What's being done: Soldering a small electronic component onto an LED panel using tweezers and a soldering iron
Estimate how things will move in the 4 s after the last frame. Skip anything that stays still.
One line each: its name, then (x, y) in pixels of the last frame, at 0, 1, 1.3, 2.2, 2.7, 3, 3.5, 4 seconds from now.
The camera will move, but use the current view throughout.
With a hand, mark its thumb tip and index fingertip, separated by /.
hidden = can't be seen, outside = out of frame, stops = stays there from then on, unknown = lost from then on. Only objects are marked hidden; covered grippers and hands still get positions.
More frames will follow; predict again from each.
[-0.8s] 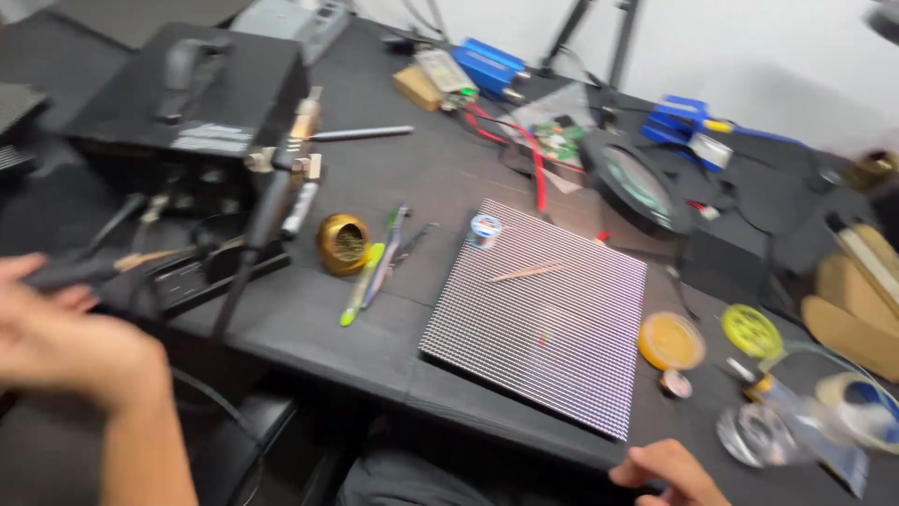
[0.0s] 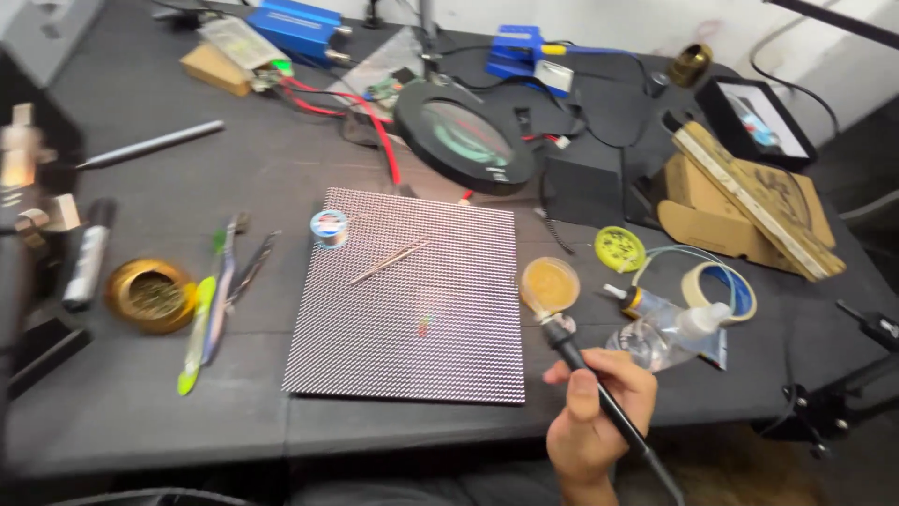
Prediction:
black-handled soldering iron: (579, 365) (519, 319) (526, 362) (90, 349) (51, 363) (287, 388) (534, 344) (542, 354)
small blue solder wire spool: (330, 229) (379, 257) (328, 253) (165, 238) (162, 245) (249, 253) (391, 265) (402, 270)
left hand: (440, 481)/(447, 445) (409, 234)/(413, 247) (377, 220)/(358, 223) (129, 200)/(147, 240) (129, 207)/(135, 244) (151, 204)/(151, 222) (430, 265)/(428, 273) (436, 258)/(422, 267)
right hand: (582, 373)/(594, 362) (548, 345)/(548, 332) (508, 397)/(508, 358) (61, 354)/(60, 344) (20, 372)/(17, 360) (306, 416)/(297, 387) (575, 380)/(562, 351) (529, 364)/(566, 348)

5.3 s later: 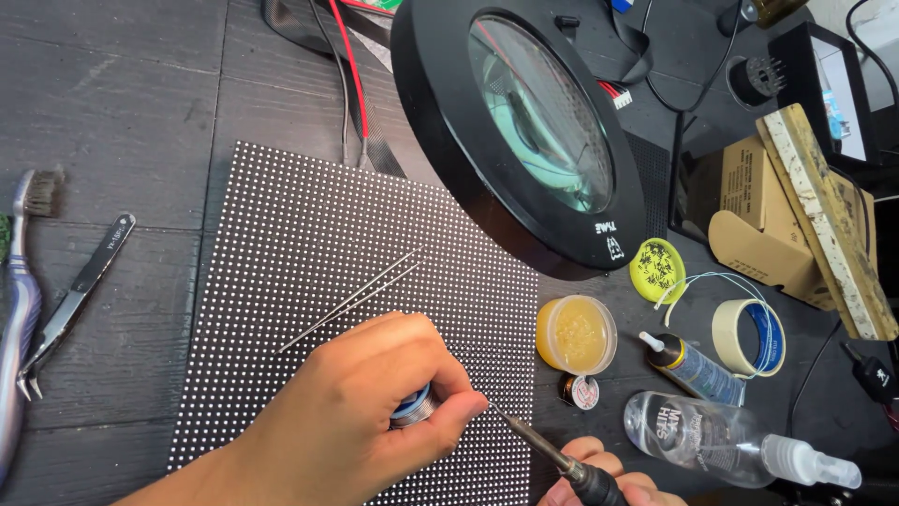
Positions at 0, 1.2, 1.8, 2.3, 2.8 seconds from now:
black-handled soldering iron: (593, 485) (591, 490) outside outside outside
small blue solder wire spool: (412, 408) (340, 307) (321, 255) stops
straight silver tweezers: (351, 299) hidden (368, 292) (389, 307) (383, 372)
left hand: (478, 403)/(448, 410) (407, 291)/(377, 310) (390, 311)/(331, 339) (382, 326)/(388, 308) (423, 379)/(410, 355)
right hand: (593, 490)/(626, 498) (610, 473)/(607, 494) outside outside outside

